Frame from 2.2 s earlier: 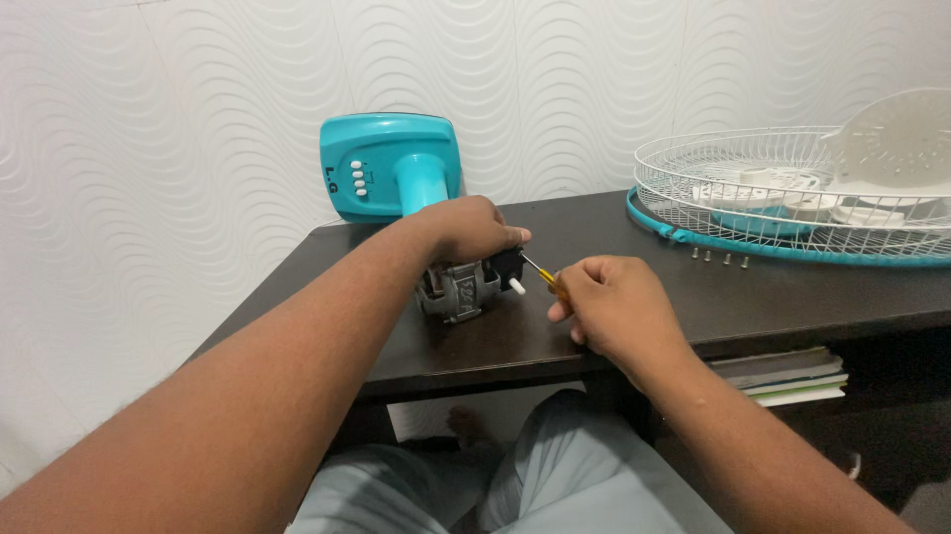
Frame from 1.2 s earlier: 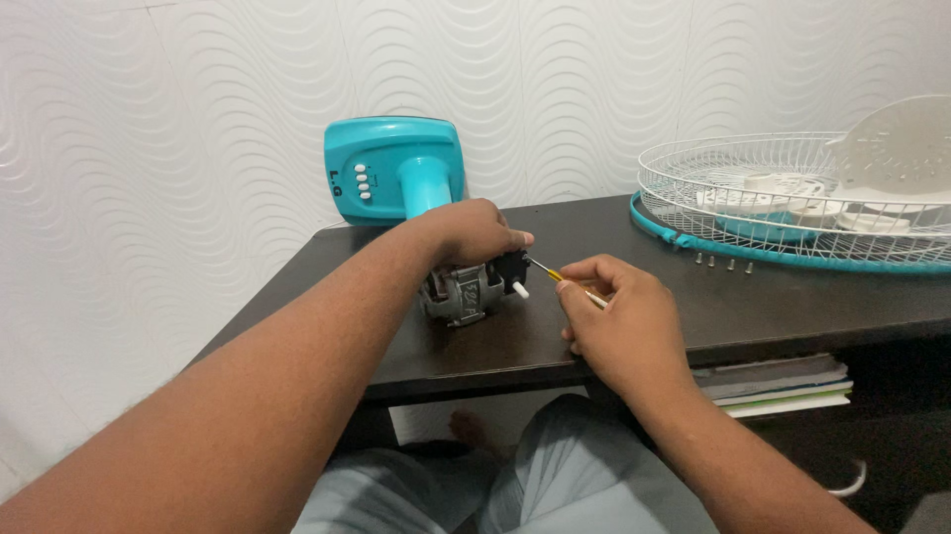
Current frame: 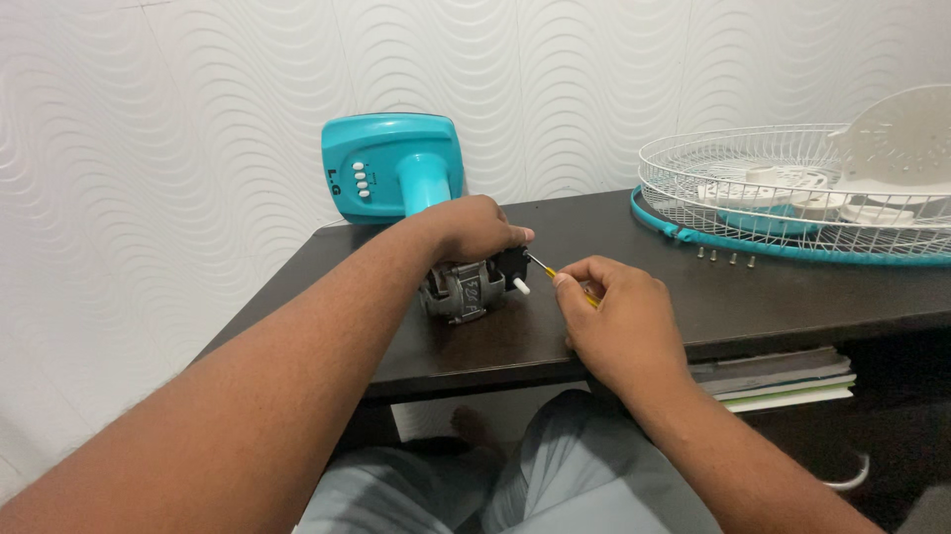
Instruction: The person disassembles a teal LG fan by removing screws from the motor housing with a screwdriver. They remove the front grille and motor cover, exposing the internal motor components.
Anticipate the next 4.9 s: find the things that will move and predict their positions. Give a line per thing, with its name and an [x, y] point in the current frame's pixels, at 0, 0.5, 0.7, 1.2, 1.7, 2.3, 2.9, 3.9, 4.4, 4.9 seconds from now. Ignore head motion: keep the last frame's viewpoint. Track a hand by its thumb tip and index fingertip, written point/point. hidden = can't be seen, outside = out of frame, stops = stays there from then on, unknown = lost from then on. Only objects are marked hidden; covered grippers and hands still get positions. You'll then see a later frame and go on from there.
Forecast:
right hand: [562, 279]/[563, 284] [558, 279]/[564, 282] [563, 272]/[566, 292] [558, 280]/[560, 290] [556, 280]/[569, 278] [566, 272]/[566, 286] [567, 283]/[564, 280] [558, 279]/[568, 277] [560, 280]/[560, 273] [556, 282]/[569, 252]

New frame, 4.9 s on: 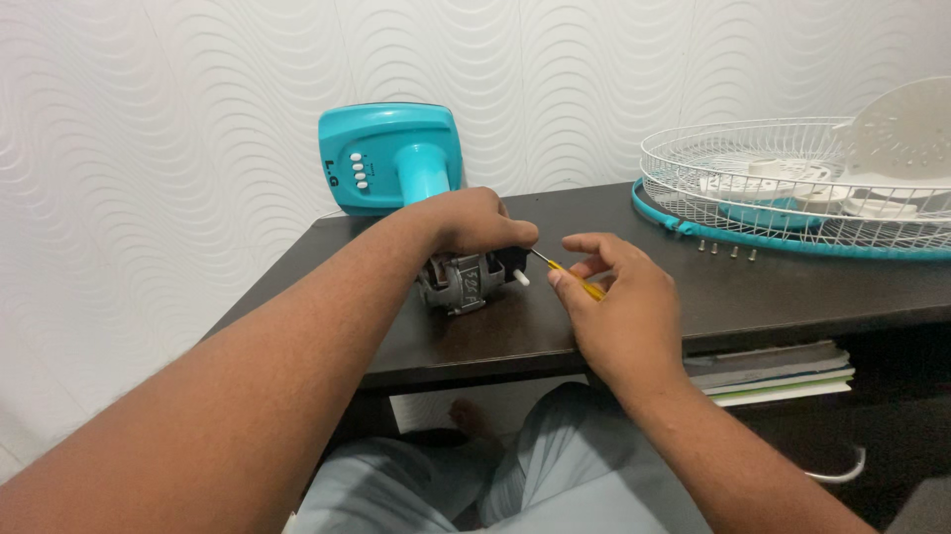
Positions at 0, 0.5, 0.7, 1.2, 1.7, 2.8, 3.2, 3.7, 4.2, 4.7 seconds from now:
left hand: [526, 244]/[500, 251] [527, 244]/[501, 245] [525, 244]/[499, 247] [511, 227]/[510, 238] [517, 225]/[508, 241] [509, 219]/[501, 234] [511, 221]/[510, 231] [510, 222]/[508, 234] [512, 220]/[504, 235] [508, 220]/[495, 240]
right hand: [556, 273]/[569, 243] [550, 289]/[557, 263] [558, 273]/[558, 269] [548, 278]/[557, 258] [551, 281]/[554, 269] [547, 246]/[548, 236] [517, 252]/[545, 241] [525, 252]/[535, 245] [544, 238]/[554, 236] [769, 246]/[777, 241]

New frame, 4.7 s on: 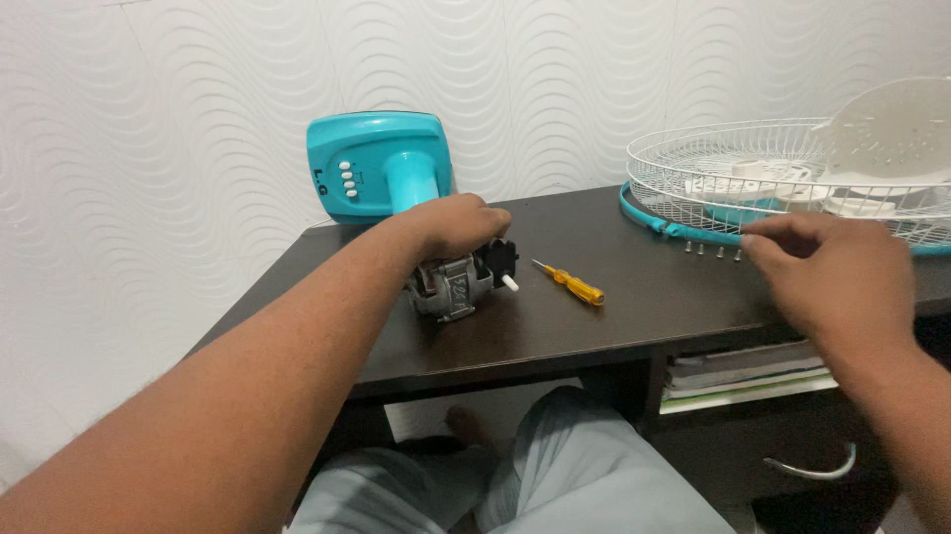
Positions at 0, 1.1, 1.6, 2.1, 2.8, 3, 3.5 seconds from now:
yellow-handled screwdriver: [572, 285] [572, 285] [572, 285] [572, 285] [556, 275] [561, 269] [529, 283]
teal LG fan body with exposed motor: [413, 188] [407, 186] [411, 188] [407, 188] [401, 182] [390, 177] [394, 177]
left hand: [496, 225]/[484, 245] [496, 229]/[487, 247] [494, 229]/[482, 248] [498, 230]/[492, 244] [498, 259]/[476, 242] [493, 245]/[473, 233] [494, 242]/[476, 229]
right hand: [754, 244]/[762, 240] [738, 299]/[762, 268] [728, 297]/[759, 264] [729, 318]/[758, 283] [562, 289]/[586, 282] [574, 276]/[586, 283] [545, 288]/[536, 285]

